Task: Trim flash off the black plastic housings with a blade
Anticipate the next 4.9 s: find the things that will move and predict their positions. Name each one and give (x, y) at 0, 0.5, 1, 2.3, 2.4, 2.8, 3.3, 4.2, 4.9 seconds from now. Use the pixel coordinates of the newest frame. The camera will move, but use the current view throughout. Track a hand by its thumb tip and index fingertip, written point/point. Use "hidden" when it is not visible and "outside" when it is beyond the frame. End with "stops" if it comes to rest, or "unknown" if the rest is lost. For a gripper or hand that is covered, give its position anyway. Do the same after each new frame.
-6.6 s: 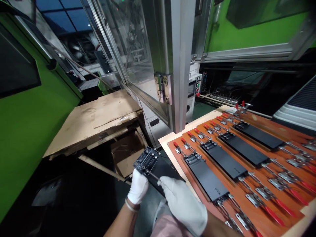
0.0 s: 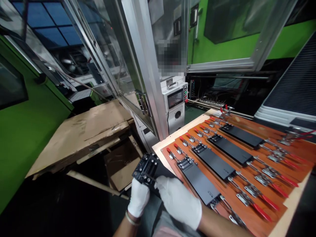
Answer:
black plastic housing: (155, 176) (153, 172) hidden (149, 184) (146, 181) (143, 176) (141, 182) (146, 188) (146, 184)
thin metal trimming blade: (152, 178) (158, 172) (156, 171) (162, 183) (160, 181) (157, 178) (160, 162) (156, 180) (156, 191)
left hand: (150, 171)/(150, 160) (151, 171)/(154, 170) unknown
right hand: (161, 182)/(157, 188) (158, 181)/(155, 178) (159, 178)/(161, 183) (175, 188)/(173, 196) (174, 187)/(173, 197) (170, 182)/(170, 192) (172, 171)/(169, 173) (170, 181)/(170, 192) (168, 192)/(166, 204)

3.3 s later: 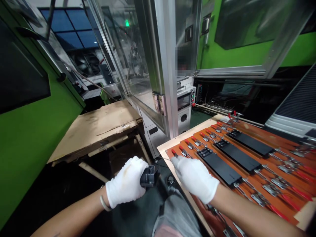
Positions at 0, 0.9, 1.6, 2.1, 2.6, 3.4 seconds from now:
black plastic housing: (149, 176) (154, 181) (154, 178) (153, 177) (157, 181) (167, 172)
thin metal trimming blade: (167, 159) (163, 175) (163, 185) (161, 187) (177, 158) (196, 163)
left hand: (140, 180)/(144, 177) (144, 188)/(145, 185) (145, 186)/(145, 188) (142, 185)/(143, 185) (137, 188)/(136, 194) (145, 173)/(143, 156)
right hand: (179, 169)/(175, 170) (177, 177)/(176, 187) (175, 187)/(172, 198) (171, 190)/(169, 197) (180, 157)/(186, 169) (184, 170)/(182, 169)

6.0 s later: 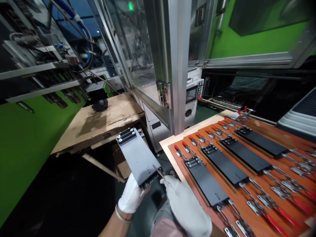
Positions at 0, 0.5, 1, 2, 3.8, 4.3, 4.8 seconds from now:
black plastic housing: (139, 158) (140, 156) (137, 153) (151, 162) (142, 156) (128, 158) (128, 157)
thin metal trimming blade: (159, 172) (160, 169) (151, 183) (167, 184) (173, 174) (166, 171) (164, 175)
left hand: (152, 179)/(155, 171) (153, 177)/(155, 170) (154, 172)/(155, 168) (151, 179)/(144, 184) (151, 170)/(145, 184) (147, 177)/(145, 173) (150, 173)/(148, 177)
right hand: (167, 181)/(159, 181) (168, 179)/(161, 179) (161, 188)/(156, 187) (182, 184)/(175, 191) (193, 184)/(178, 183) (186, 182)/(173, 180) (182, 185)/(169, 183)

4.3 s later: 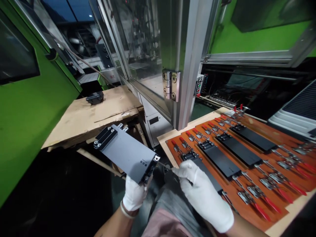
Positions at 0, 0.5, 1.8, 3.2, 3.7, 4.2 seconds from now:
black plastic housing: (127, 153) (127, 152) (232, 190) (252, 164) (248, 164) hidden
thin metal trimming blade: (166, 166) (164, 170) hidden (308, 220) (294, 223) (293, 222)
left hand: (146, 172)/(144, 168) (149, 168)/(147, 172) (245, 226)/(247, 212) (294, 215)/(271, 201) (275, 199)/(267, 198) unknown
right hand: (186, 176)/(173, 175) (182, 179)/(169, 178) (245, 187)/(249, 193) outside outside outside

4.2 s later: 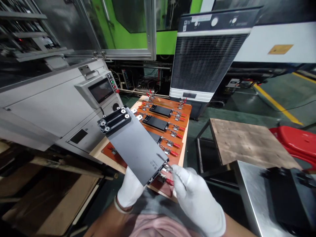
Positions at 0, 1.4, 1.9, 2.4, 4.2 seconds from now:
black plastic housing: hidden hidden (131, 142) (138, 144) hidden
thin metal trimming blade: (164, 161) (154, 167) (153, 174) (167, 167) hidden
right hand: (175, 173)/(167, 172) (170, 177)/(161, 171) (163, 182)/(158, 186) (170, 166)/(166, 170) unknown

